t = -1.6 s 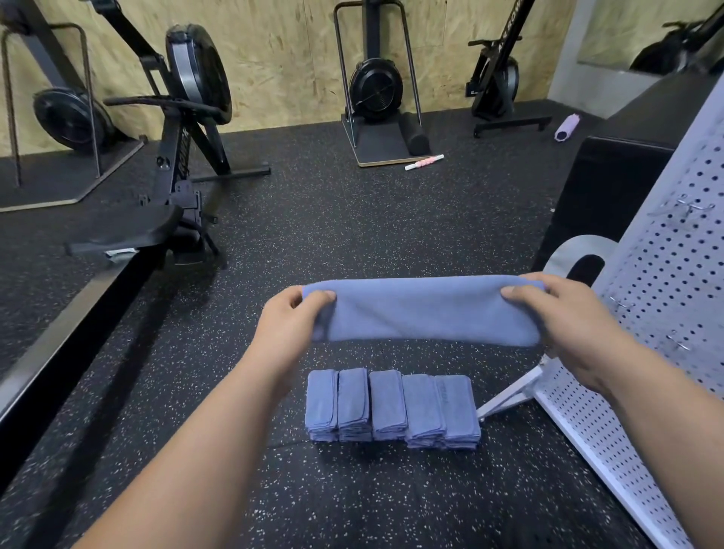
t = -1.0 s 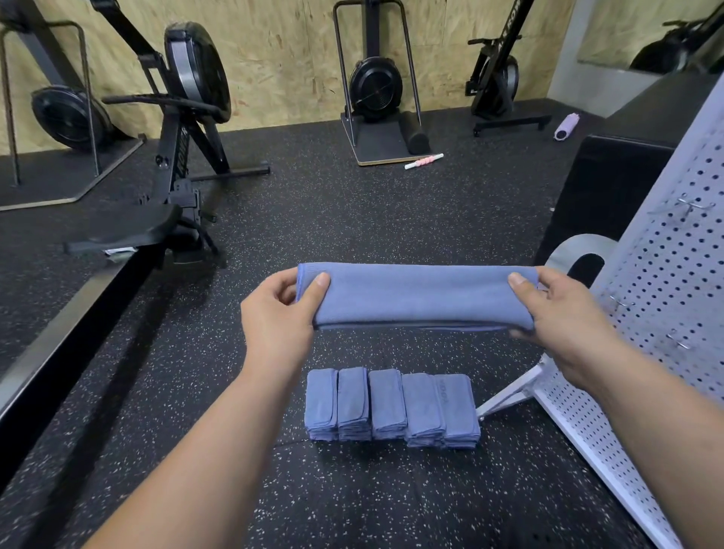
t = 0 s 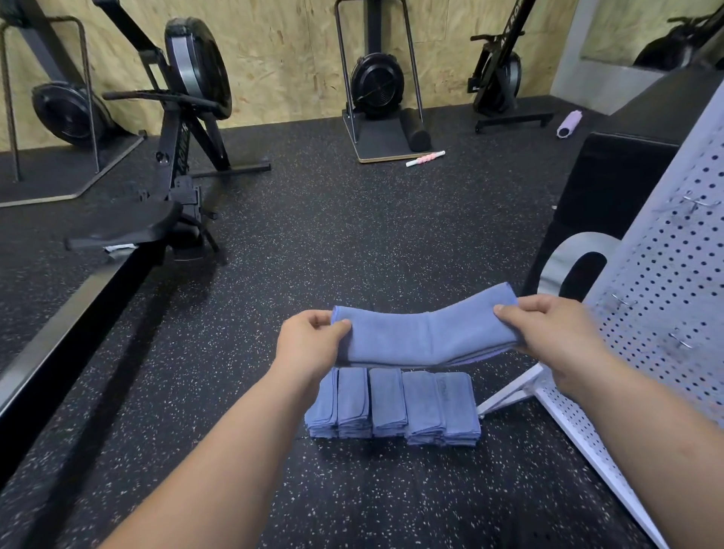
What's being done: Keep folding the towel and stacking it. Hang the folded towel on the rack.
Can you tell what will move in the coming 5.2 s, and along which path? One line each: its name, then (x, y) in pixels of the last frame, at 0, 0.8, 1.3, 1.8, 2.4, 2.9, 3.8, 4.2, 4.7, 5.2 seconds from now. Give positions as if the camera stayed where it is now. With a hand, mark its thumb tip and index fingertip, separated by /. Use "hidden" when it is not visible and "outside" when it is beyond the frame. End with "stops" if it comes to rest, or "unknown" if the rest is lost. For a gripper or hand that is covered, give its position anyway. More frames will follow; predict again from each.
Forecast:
blue towel: (428, 336) (403, 317) (424, 316) (457, 313) (618, 385) outside outside outside outside outside
left hand: (351, 320)/(348, 319) (397, 318)/(376, 315) (379, 312)/(369, 310) (453, 322)/(464, 327) (593, 356)/(584, 378) outside outside outside outside outside
right hand: (495, 306)/(499, 308) (420, 339)/(403, 331) (447, 314)/(445, 302) (479, 303)/(468, 286) (619, 378)/(620, 336) outside outside outside outside outside

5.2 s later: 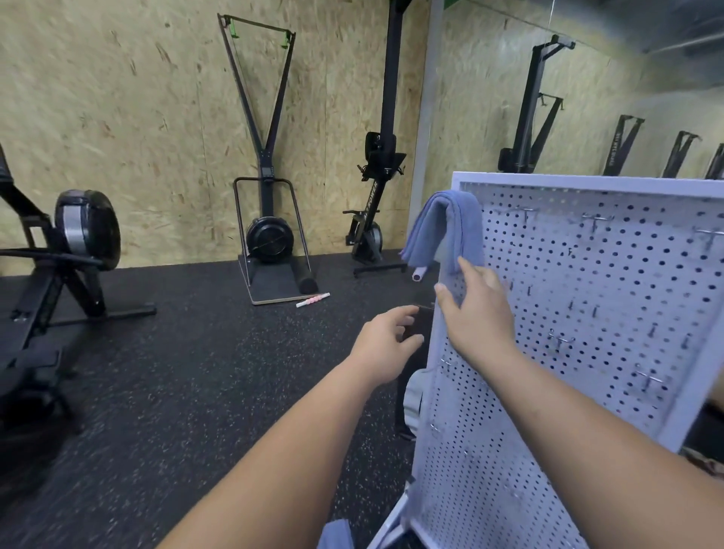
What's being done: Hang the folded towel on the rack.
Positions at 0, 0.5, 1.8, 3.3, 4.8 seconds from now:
blue towel: outside outside outside (344, 496) (484, 215)
left hand: (421, 336)/(416, 308) outside/(316, 514) outside/(312, 546) (344, 503)/(339, 485) (458, 217)/(471, 216)
right hand: (441, 282)/(463, 257) (378, 456)/(393, 425) (332, 542)/(334, 509) (341, 482)/(341, 464) (506, 217)/(512, 188)

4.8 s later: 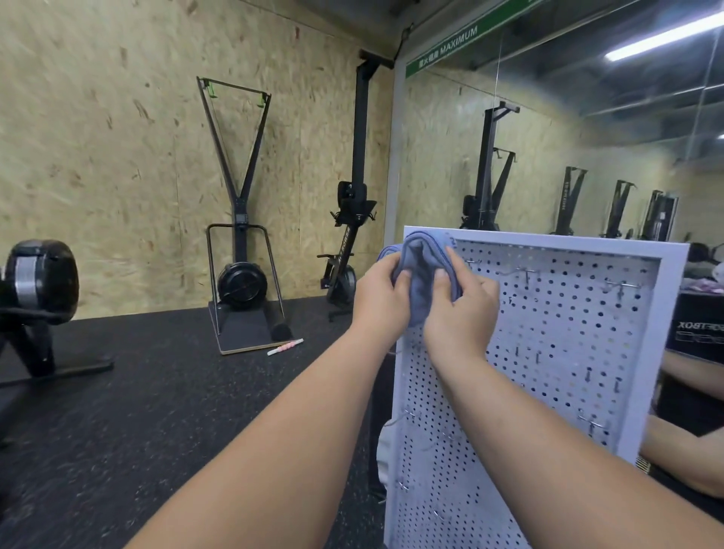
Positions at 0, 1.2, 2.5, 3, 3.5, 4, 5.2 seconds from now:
blue towel: (425, 269) (446, 286) stops
blue towel: outside outside outside outside outside outside (303, 521)
left hand: (404, 270)/(416, 270) (419, 361)/(415, 346) outside outside outside outside (293, 531)/(295, 505)
right hand: (446, 270)/(449, 245) (447, 339)/(467, 318) outside outside outside outside (308, 530)/(308, 488)

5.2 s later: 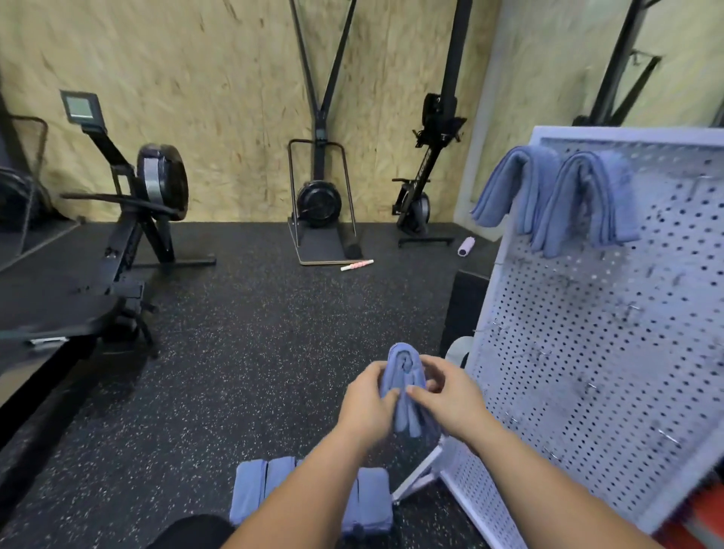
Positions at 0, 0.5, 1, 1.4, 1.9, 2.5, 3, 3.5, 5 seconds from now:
blue towel: (405, 385) (495, 325) (628, 199) (653, 172) (656, 212) (663, 213) (651, 213) stops
left hand: (396, 390)/(399, 372) (479, 329)/(493, 314) (599, 223)/(620, 207) (620, 187)/(636, 197) (628, 243)/(647, 222) (614, 290)/(612, 267) (456, 400)/(452, 380) (338, 468)/(331, 448) (304, 500)/(296, 484)
right hand: (410, 391)/(409, 362) (511, 330)/(507, 312) (674, 232)/(689, 184) (692, 197)/(710, 152) (692, 224)/(714, 197) (661, 252)/(707, 222) (509, 340)/(521, 311) (399, 429)/(410, 407) (315, 473)/(315, 454)

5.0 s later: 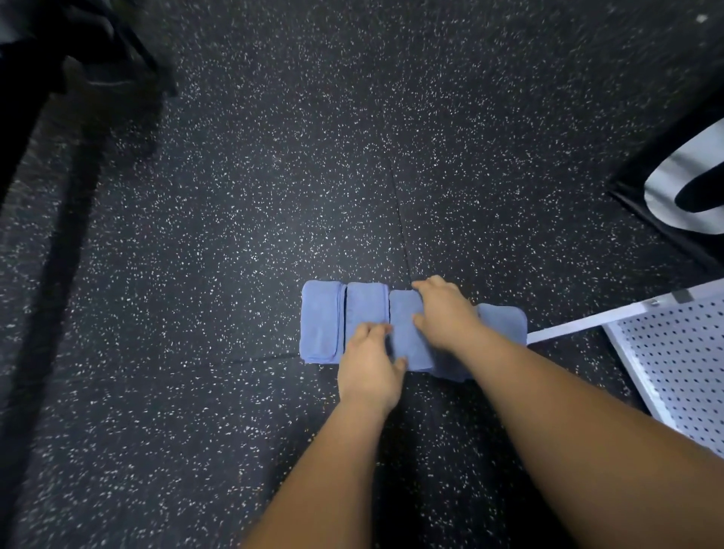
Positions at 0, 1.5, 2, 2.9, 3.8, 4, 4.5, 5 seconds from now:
blue towel: (408, 328) outside hidden hidden hidden hidden hidden hidden
left hand: (401, 354)/(388, 325) outside unknown
right hand: (417, 314)/(416, 283) outside unknown

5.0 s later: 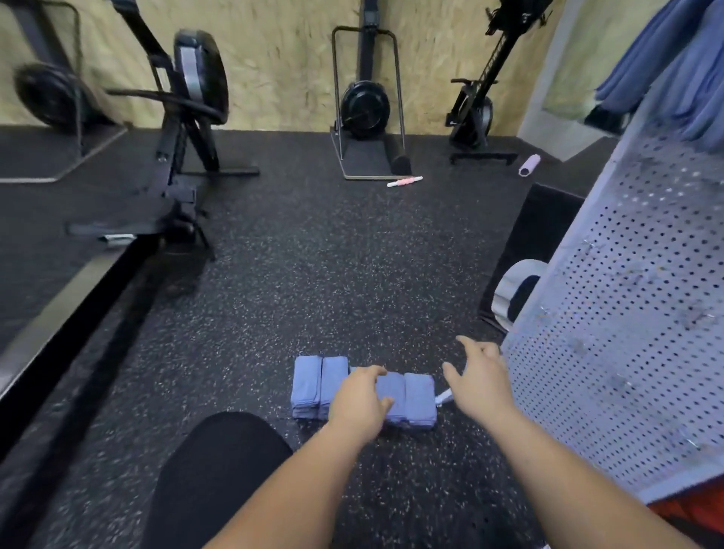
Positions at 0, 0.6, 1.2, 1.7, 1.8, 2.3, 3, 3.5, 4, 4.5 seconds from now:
blue towel: (334, 378) (334, 378) (334, 378) (334, 378) (334, 379) (352, 373) (413, 324) (520, 323) (587, 262) (602, 162)
left hand: (392, 396)/(384, 370) (338, 392)/(327, 374) (331, 387)/(320, 370) (334, 391)/(320, 376) (333, 388)/(319, 376) (340, 374)/(331, 370) (411, 311)/(408, 315) (512, 313)/(508, 311) (562, 250)/(574, 249) (569, 159)/(584, 148)
right hand: (446, 363)/(460, 338) (365, 379)/(373, 358) (343, 372)/(347, 354) (340, 375)/(342, 358) (342, 377)/(343, 364) (356, 371)/(362, 355) (419, 324)/(418, 306) (520, 319)/(524, 289) (608, 284)/(609, 262) (618, 192)/(635, 165)

